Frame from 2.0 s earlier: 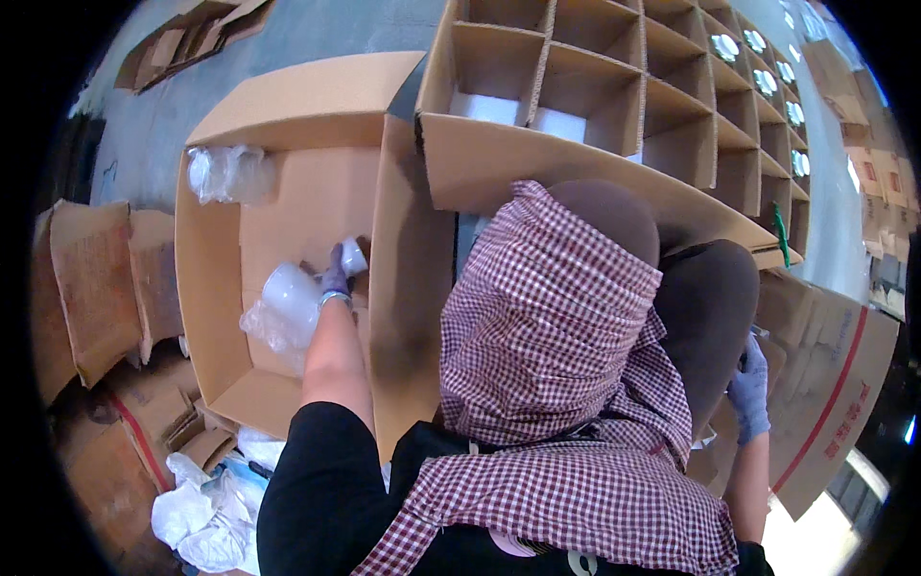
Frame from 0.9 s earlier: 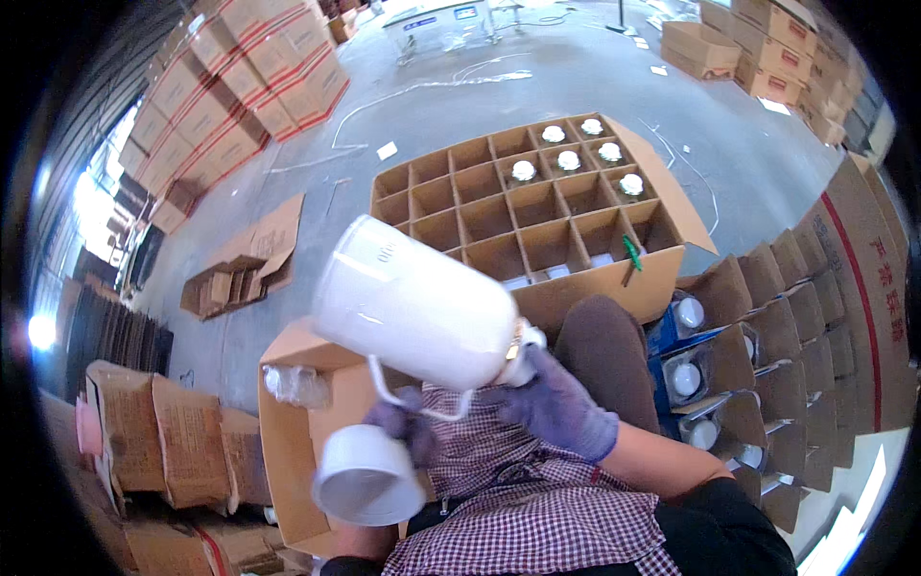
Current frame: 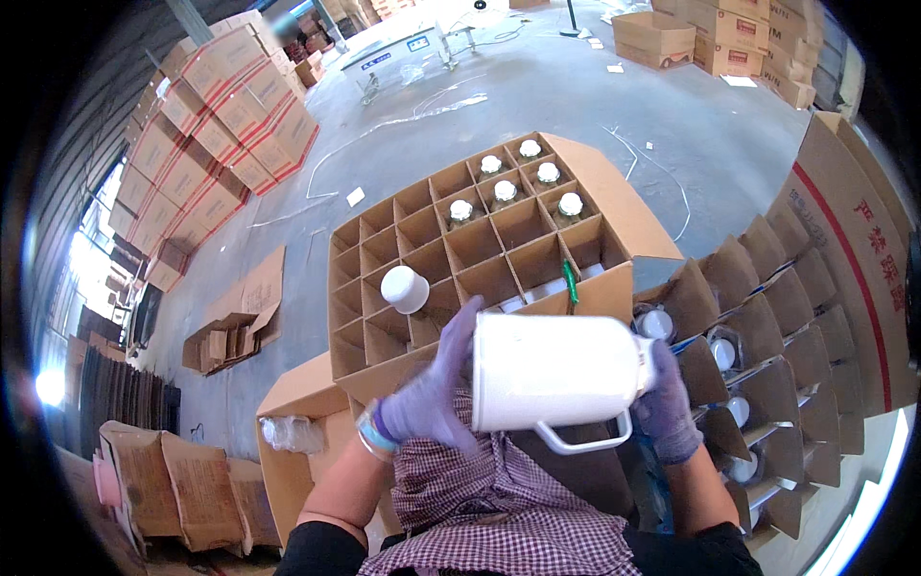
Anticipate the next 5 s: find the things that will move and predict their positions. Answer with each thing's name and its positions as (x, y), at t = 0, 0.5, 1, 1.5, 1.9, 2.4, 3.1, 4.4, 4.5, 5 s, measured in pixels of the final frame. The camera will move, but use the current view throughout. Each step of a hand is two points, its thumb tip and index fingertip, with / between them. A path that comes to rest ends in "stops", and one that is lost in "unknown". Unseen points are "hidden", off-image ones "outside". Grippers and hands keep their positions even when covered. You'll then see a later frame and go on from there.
white thermos shell with handle: (558, 372) (512, 391) (631, 295) (646, 290) (664, 278) (494, 434) (376, 524) (372, 501) (371, 502) (352, 438)
white thermos cup cap: (404, 289) (404, 289) (404, 289) (404, 289) (404, 289) (404, 289) (404, 289) (404, 289) (404, 289) (396, 306)
white round thermos base with black center: (478, 372) (408, 397) (468, 275) (483, 293) stops
silver glass thermos liner: (460, 215) (460, 215) (460, 215) (449, 219) (422, 199) (400, 493) (478, 516) (418, 477) (415, 488) (369, 404)
left hand: (479, 468)/(476, 304) (452, 444)/(411, 336) (481, 269)/(460, 237) (465, 221)/(443, 204) (418, 216)/(403, 176) (422, 494)/(377, 397) unknown
right hand: (645, 372)/(649, 342) (632, 375)/(585, 361) (670, 391)/(711, 354) (690, 356)/(723, 318) (734, 332)/(744, 303) (582, 363)/(565, 320) (451, 527)/(438, 459) (394, 564)/(328, 520) (392, 565)/(324, 524) (396, 309)/(379, 287)

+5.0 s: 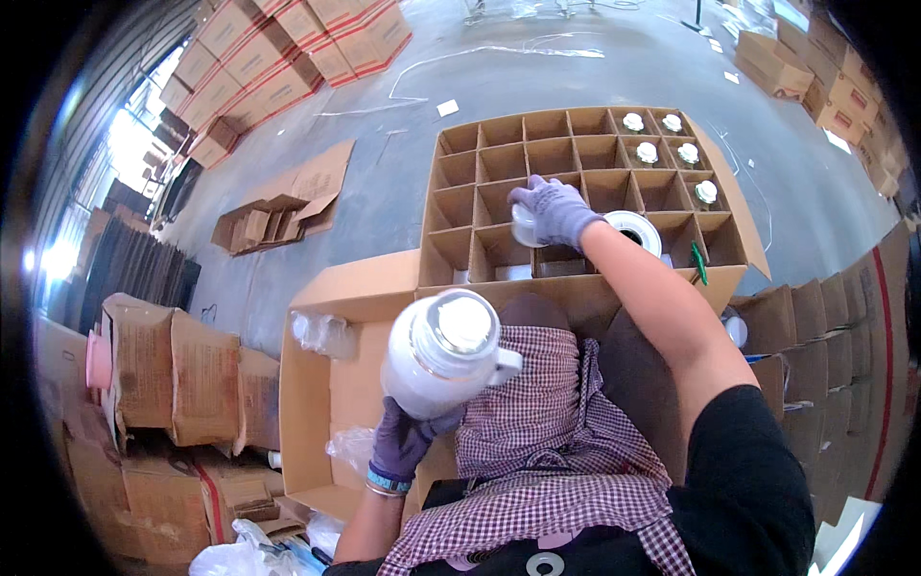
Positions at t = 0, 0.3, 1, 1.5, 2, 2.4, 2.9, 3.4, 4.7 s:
white thermos shell with handle: (439, 357) (430, 357) (530, 322) (598, 389) (605, 385) (605, 385) (605, 385) (605, 385) (568, 342)
white thermos cup cap: (528, 225) (524, 352) (642, 361) (581, 445) (586, 440) (586, 440) (586, 440) (586, 440) hidden
white round thermos base with black center: (632, 235) (632, 235) (623, 238) (617, 241) (577, 259) (561, 253) (627, 261) (628, 204) hidden
silver glass thermos liner: (462, 323) (485, 329) (547, 345) (599, 358) hidden hidden hidden hidden hidden
left hand: (384, 396)/(418, 373) (375, 391)/(397, 361) (424, 361)/(405, 337) (559, 386)/(564, 364) (547, 265)/(561, 232) (568, 328)/(530, 242) (632, 341)/(573, 228) (636, 297)/(617, 215) (654, 337)/(647, 316)
right hand: (525, 227)/(510, 198) (545, 353)/(505, 331) (620, 417)/(641, 316) (621, 280)/(611, 245) (605, 227)/(596, 191) (578, 262)/(577, 191) (588, 271)/(597, 213) (665, 238)/(644, 191) (640, 303)/(622, 304)

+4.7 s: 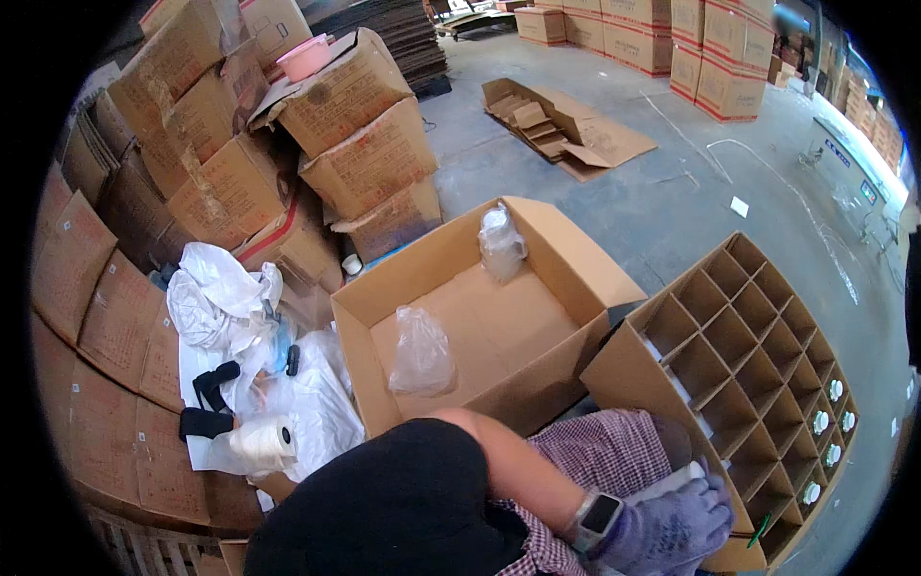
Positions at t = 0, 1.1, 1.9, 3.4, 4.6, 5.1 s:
white thermos shell with handle: (673, 490) (652, 571) outside (588, 562) (666, 523) (685, 569)
white round thermos base with black center: hidden (703, 573) hidden outside (716, 495) (751, 521)
green-handled pliers: (760, 530) (760, 530) (760, 530) outside (788, 523) (759, 519)
left hand: (701, 546)/(714, 529) (644, 565)/(681, 523) outside/(646, 565) (587, 532)/(635, 529) (602, 565)/(652, 522) (427, 398)/(418, 387)
right hand: (720, 516)/(710, 500) (688, 570)/(710, 524) outside/(607, 569) outside (780, 518)/(779, 527) (759, 550)/(780, 542)

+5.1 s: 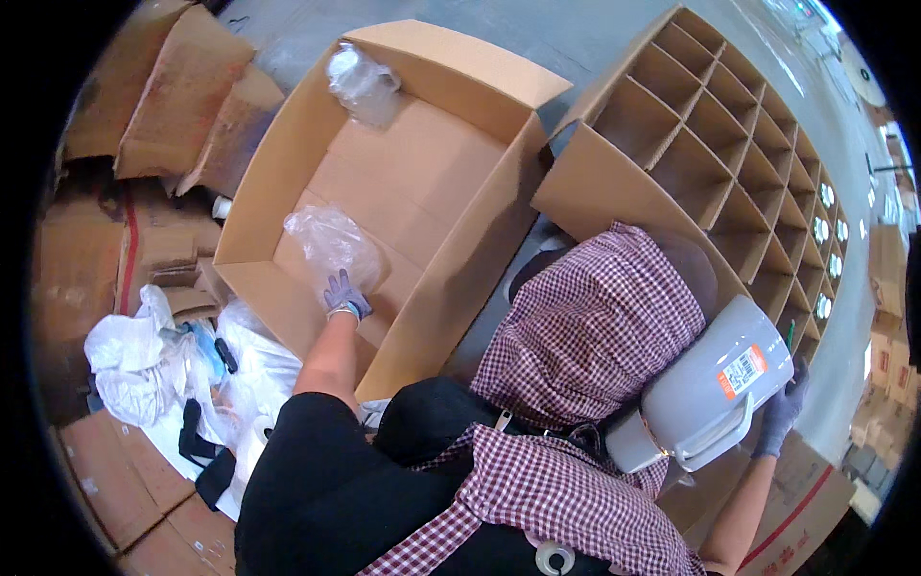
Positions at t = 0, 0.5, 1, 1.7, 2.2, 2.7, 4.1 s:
white thermos shell with handle: (712, 386) (698, 382) (698, 382) (678, 378) (731, 487) outside (621, 531)
white thermos cup cap: (633, 442) (626, 442) (626, 442) (603, 448) (682, 530) outside (637, 551)
clear plastic bag: (334, 248) (496, 126) (876, 268) (714, 372) (747, 545) outside (629, 534)
left hand: (368, 296)/(353, 288) (409, 157)/(431, 130) (712, 310)/(747, 276) (584, 421)/(607, 410) (700, 557)/(718, 546) (658, 565)/(678, 544) (655, 316)/(670, 303)
right hand: (784, 370)/(801, 360) (776, 350)/(803, 297) (836, 286)/(841, 276) (618, 474)/(633, 452) (647, 509)/(699, 486) outside (617, 551)/(638, 556)

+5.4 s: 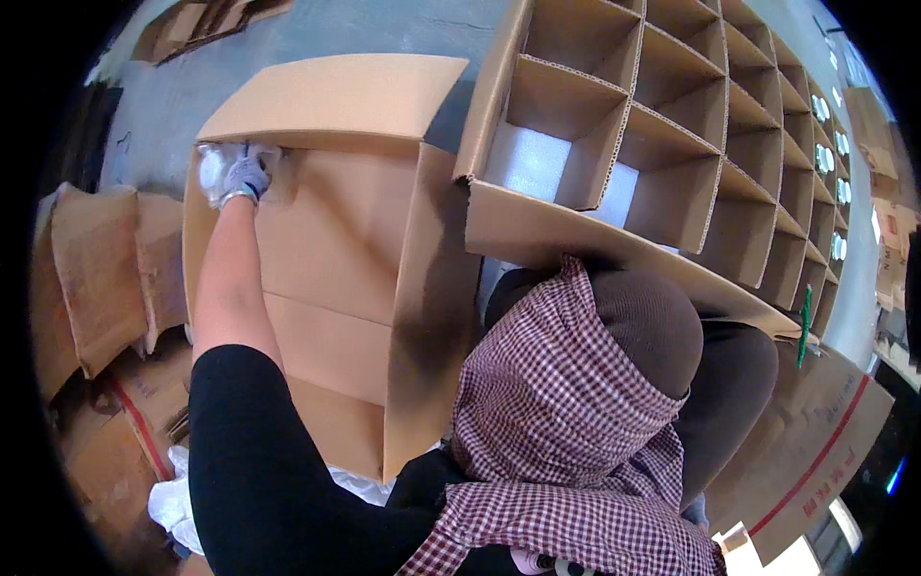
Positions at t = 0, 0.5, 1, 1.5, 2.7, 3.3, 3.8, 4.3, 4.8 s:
white thermos shell with handle: (247, 173) (279, 220) (375, 527) (731, 557) outside (598, 458) outside hidden (841, 480)
clear plastic bag: (245, 173) (276, 226) (312, 388) (689, 449) (756, 298) stops
white thermos cup cap: hidden hidden (586, 343) (731, 366) (650, 448) (780, 209) (786, 217) stops
white round thermos base with black center: hidden hidden hidden hidden hidden (310, 546) (607, 567) (765, 270) (732, 202)
left hand: (260, 178)/(250, 152) (276, 235)/(273, 230) (404, 449)/(412, 386) (575, 491)/(619, 349) (364, 408)/(368, 296) outside/(264, 394) (622, 552)/(639, 462) (767, 248)/(754, 155) (782, 198)/(784, 173)
right hand: (684, 487)/(684, 484) (706, 435)/(709, 426) (708, 529)/(731, 424) (754, 454)/(790, 415) (690, 529)/(765, 548) (834, 311)/(850, 264) (707, 538)/(781, 538) (742, 516)/(786, 515) (780, 489)/(799, 473)

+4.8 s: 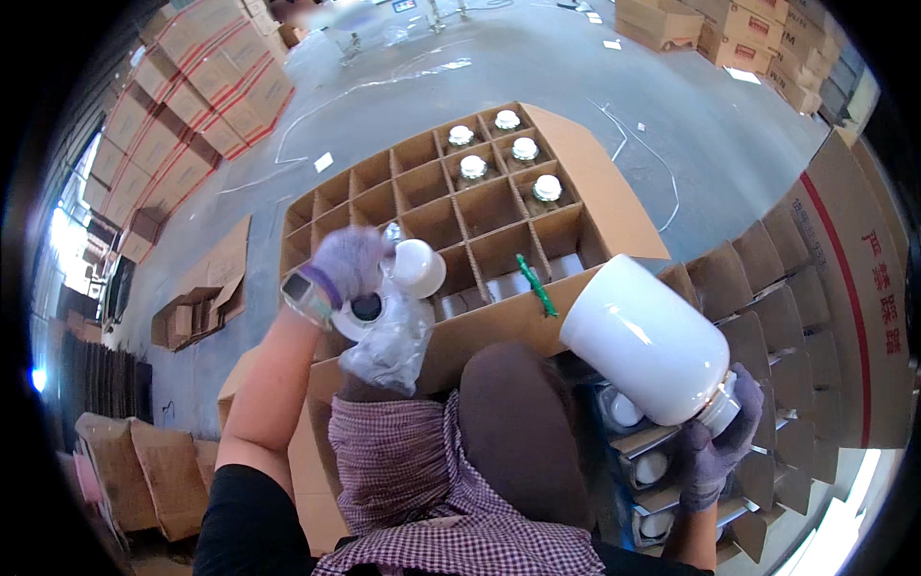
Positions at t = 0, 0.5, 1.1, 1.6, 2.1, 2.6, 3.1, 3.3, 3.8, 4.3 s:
white thermos shell with handle: (648, 341) (683, 317) (537, 389) (427, 489) (333, 505) (313, 502) (299, 435) (294, 432) (331, 506) (353, 476)
white thermos cup cap: (417, 268) (417, 268) (417, 268) (417, 268) (417, 268) (417, 268) (407, 262) (298, 379) (414, 510) hidden
silver glass thermos liner: (547, 192) (541, 188) (323, 491) (379, 503) (422, 509) (365, 493) (315, 406) (326, 398) (299, 508) (353, 472)
left hand: (389, 268)/(395, 249) (550, 200)/(534, 170) (360, 514)/(286, 382) (392, 522)/(363, 484) (363, 487)/(335, 431) (301, 491)/(315, 438) (272, 478)/(293, 450) (267, 476)/(284, 447) (296, 554)/(272, 545) (348, 522)/(333, 499)
right hand: (689, 425)/(737, 376) (732, 389)/(760, 361) (679, 393)/(660, 332) (500, 454)/(497, 434) outside/(342, 539) (323, 544)/(302, 499) (410, 277)/(398, 245) (335, 390)/(274, 344) (394, 457)/(368, 440) (402, 343)/(404, 326)

